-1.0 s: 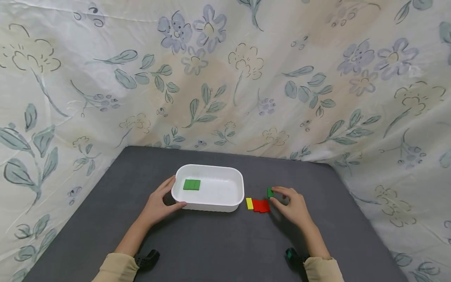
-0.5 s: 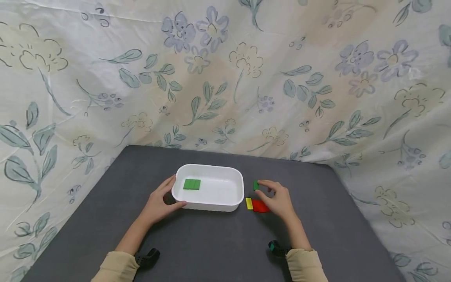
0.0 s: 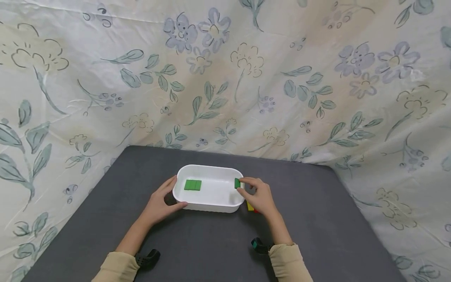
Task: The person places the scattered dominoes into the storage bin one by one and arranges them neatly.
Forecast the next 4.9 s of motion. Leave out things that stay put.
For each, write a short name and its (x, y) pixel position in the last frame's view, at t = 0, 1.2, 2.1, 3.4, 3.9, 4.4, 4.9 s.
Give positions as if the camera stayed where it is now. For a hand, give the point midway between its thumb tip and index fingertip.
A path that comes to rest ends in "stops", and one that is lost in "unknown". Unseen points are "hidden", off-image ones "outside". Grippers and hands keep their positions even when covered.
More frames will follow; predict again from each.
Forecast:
dark green domino: (237, 183) (211, 178) (207, 185) (204, 186) stops
right hand: (240, 186) (212, 181) (208, 185) (205, 187) (209, 180) (231, 185) (255, 197)

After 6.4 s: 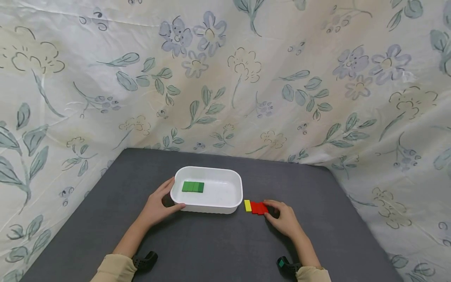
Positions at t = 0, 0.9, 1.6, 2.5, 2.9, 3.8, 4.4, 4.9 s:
red domino: (265, 208) (266, 203) (259, 195) (228, 183) (219, 178) (207, 183) (205, 188) (205, 188)
right hand: (266, 209) (267, 205) (261, 197) (229, 185) (219, 180) (207, 185) (207, 190) (206, 190)

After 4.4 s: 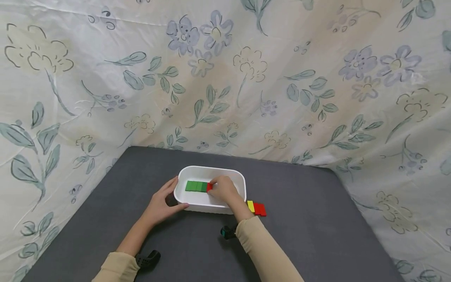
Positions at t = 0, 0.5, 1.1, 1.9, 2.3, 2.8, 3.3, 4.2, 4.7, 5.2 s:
right hand: (210, 189) (210, 190) (216, 183) (255, 200) (266, 205) (268, 210) (266, 211) (265, 212) (265, 211) (267, 205)

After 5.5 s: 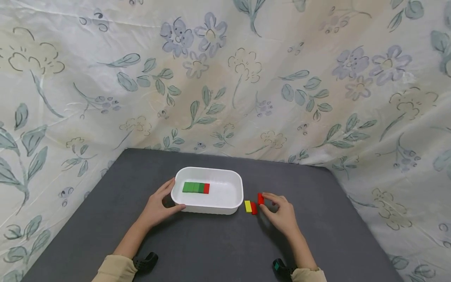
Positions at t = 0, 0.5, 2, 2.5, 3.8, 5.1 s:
red domino: (261, 199) (245, 191) (213, 186) (212, 187) (212, 191) (212, 193)
right hand: (263, 201) (247, 192) (215, 187) (214, 188) (214, 193) (237, 187)

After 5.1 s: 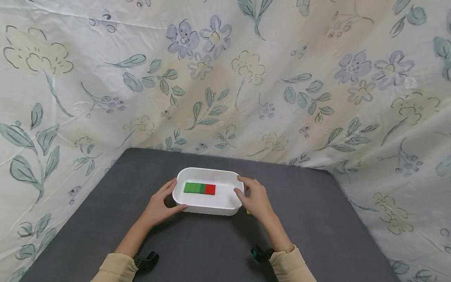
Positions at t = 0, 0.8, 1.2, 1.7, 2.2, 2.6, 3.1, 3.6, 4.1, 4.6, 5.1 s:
red domino: (255, 209) (255, 209) (255, 209) (255, 209) (255, 209) (255, 211) (254, 214) (262, 211) (252, 203) (237, 192) (225, 182)
right hand: (237, 184) (259, 206) (264, 214) (259, 213) (256, 212) (255, 211) (255, 216) (262, 213) (252, 205) (237, 194) (224, 184)

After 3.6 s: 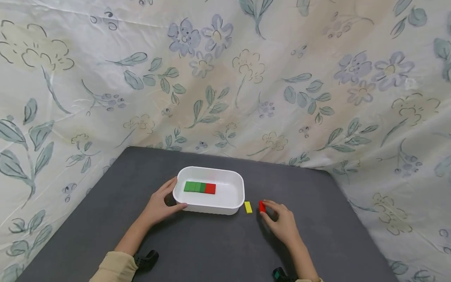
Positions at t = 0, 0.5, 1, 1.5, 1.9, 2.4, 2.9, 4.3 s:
red domino: (262, 207) (252, 200) (238, 188) (226, 179) (219, 180) (218, 183) stops
right hand: (263, 209) (253, 201) (238, 191) (226, 181) (220, 181) (220, 187) (219, 187) (240, 181)

